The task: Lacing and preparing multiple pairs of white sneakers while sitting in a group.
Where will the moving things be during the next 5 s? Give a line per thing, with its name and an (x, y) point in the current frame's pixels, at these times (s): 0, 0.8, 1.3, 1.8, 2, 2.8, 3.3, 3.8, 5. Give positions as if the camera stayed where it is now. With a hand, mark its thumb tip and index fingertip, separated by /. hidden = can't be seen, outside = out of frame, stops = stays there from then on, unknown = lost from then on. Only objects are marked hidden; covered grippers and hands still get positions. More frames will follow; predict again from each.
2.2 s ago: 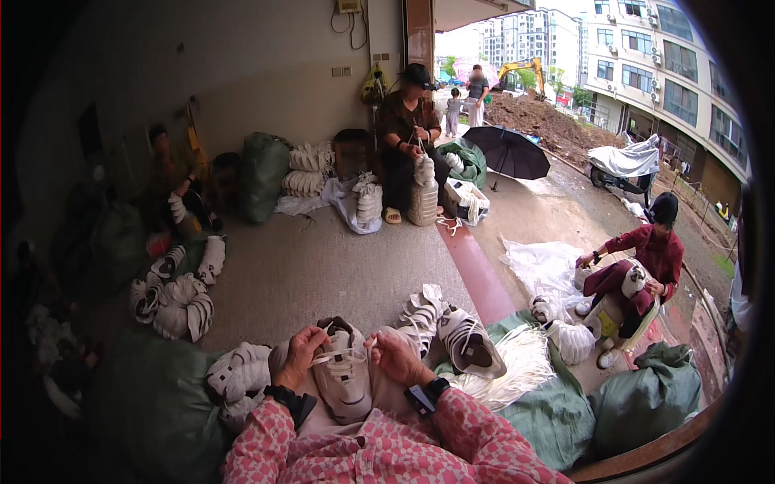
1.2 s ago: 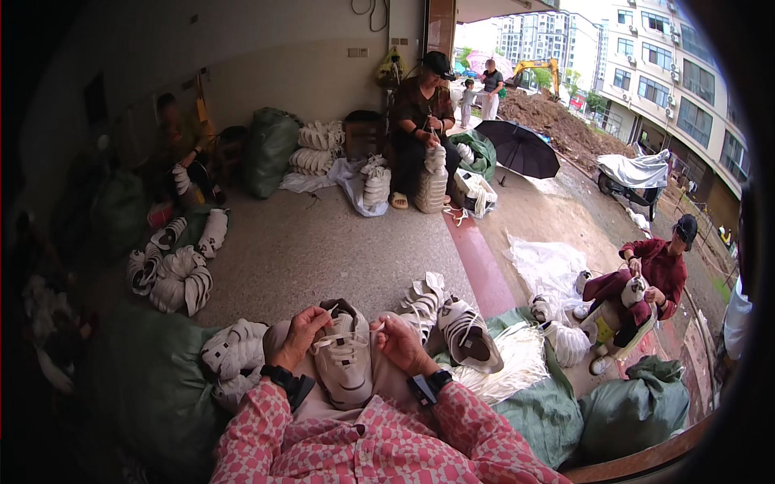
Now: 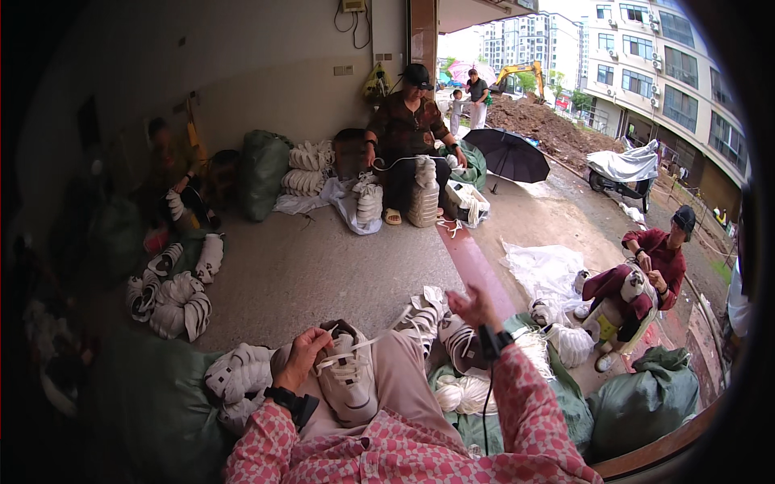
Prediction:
right hand: (463, 282)/(455, 285) (463, 184)/(483, 161) (454, 222)/(453, 204) (419, 365)/(409, 368) (409, 356)/(397, 360) (374, 341)/(371, 350) (374, 340)/(368, 350) (365, 340)/(363, 354) (368, 342)/(362, 349)

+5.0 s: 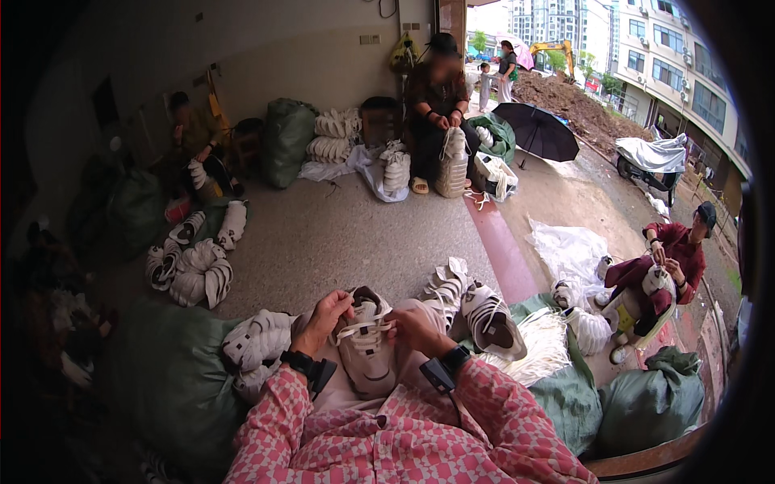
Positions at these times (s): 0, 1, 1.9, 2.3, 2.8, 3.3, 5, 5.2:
left hand: (350, 298)/(352, 301) (349, 298)/(351, 301) (247, 317)/(255, 312) (295, 318)/(305, 319) (371, 305)/(374, 306) (378, 314)/(379, 312) (363, 315)/(360, 312) (332, 297)/(327, 296)
right hand: (390, 312)/(384, 319) (395, 309)/(389, 312) (449, 312)/(447, 306) (457, 315)/(454, 312) (411, 303)/(406, 306) (393, 321)/(395, 325) (384, 318)/(376, 313) (394, 309)/(385, 305)

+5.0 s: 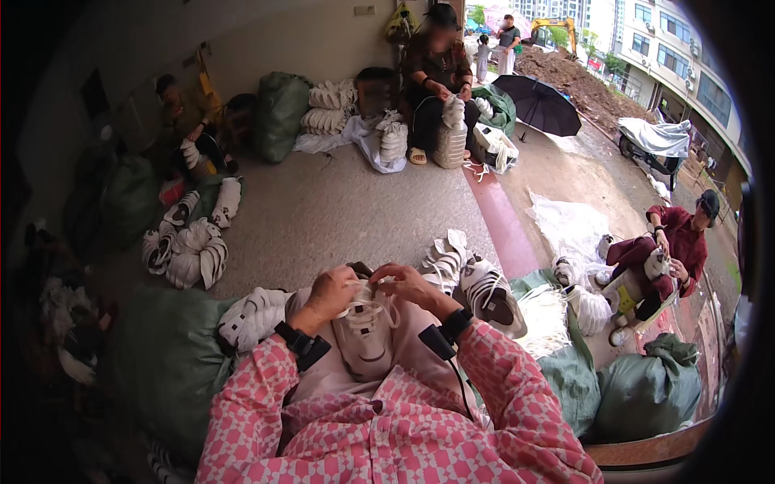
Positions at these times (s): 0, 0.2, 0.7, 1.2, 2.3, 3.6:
left hand: (360, 285)/(356, 282) (326, 267)/(322, 266) (327, 276)/(324, 275) (326, 286)/(321, 283) (372, 288)/(373, 281) (373, 286)/(369, 288)
right hand: (381, 288)/(373, 282) (391, 278)/(382, 274) (405, 274)/(391, 284) (397, 294)/(383, 278) (386, 295)/(386, 286) (386, 296)/(385, 291)

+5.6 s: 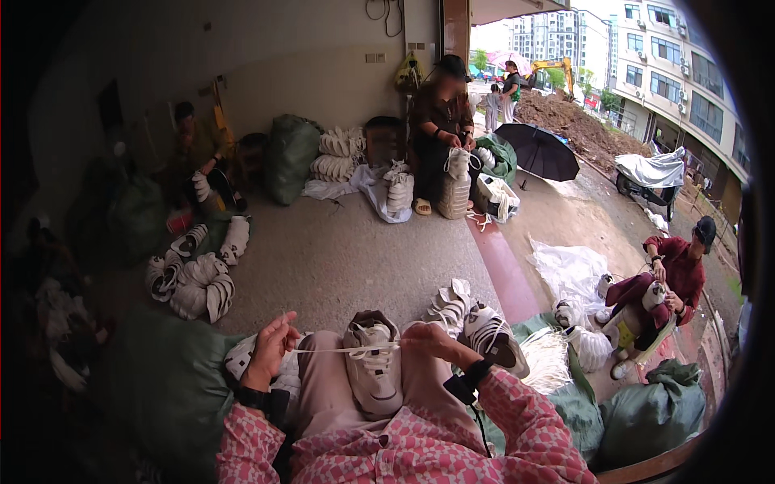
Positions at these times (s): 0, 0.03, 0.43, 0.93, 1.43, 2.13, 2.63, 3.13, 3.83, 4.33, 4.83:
left hand: (282, 320)/(291, 315) (282, 320)/(290, 315) (253, 303)/(259, 299) (313, 324)/(319, 327) (341, 344)/(345, 349) (354, 339)/(353, 341) (354, 339)/(355, 350) (369, 346)/(359, 343) (360, 341)/(356, 341) (361, 357)/(357, 351) (360, 355)/(357, 351)
right hand: (405, 343)/(403, 342) (405, 342)/(402, 341) (402, 339)/(402, 338) (403, 337)/(402, 337) (399, 317)/(395, 314) (375, 333)/(368, 330) (371, 340)/(365, 335) (370, 334)/(368, 330) (423, 326)/(411, 313) (404, 339)/(400, 333) (411, 347)/(411, 339)

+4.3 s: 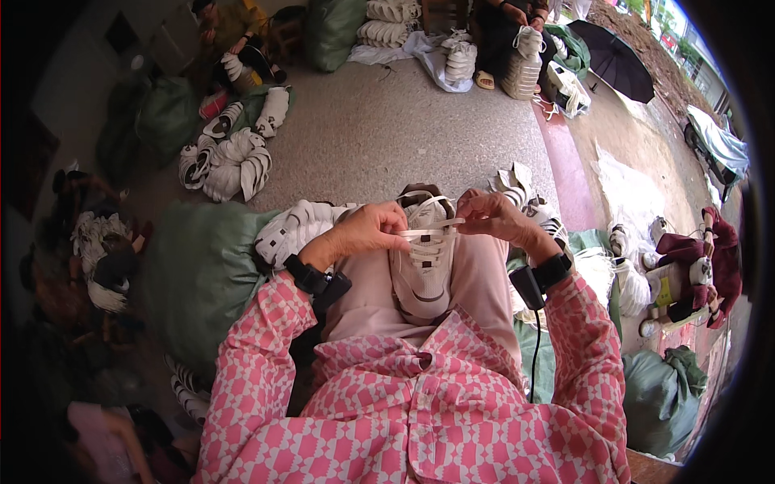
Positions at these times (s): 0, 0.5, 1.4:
left hand: (405, 248)/(401, 240) (404, 246)/(401, 240) (418, 197)/(417, 199)
right hand: (460, 233)/(456, 224) (465, 243)/(467, 232) (463, 191)/(456, 199)

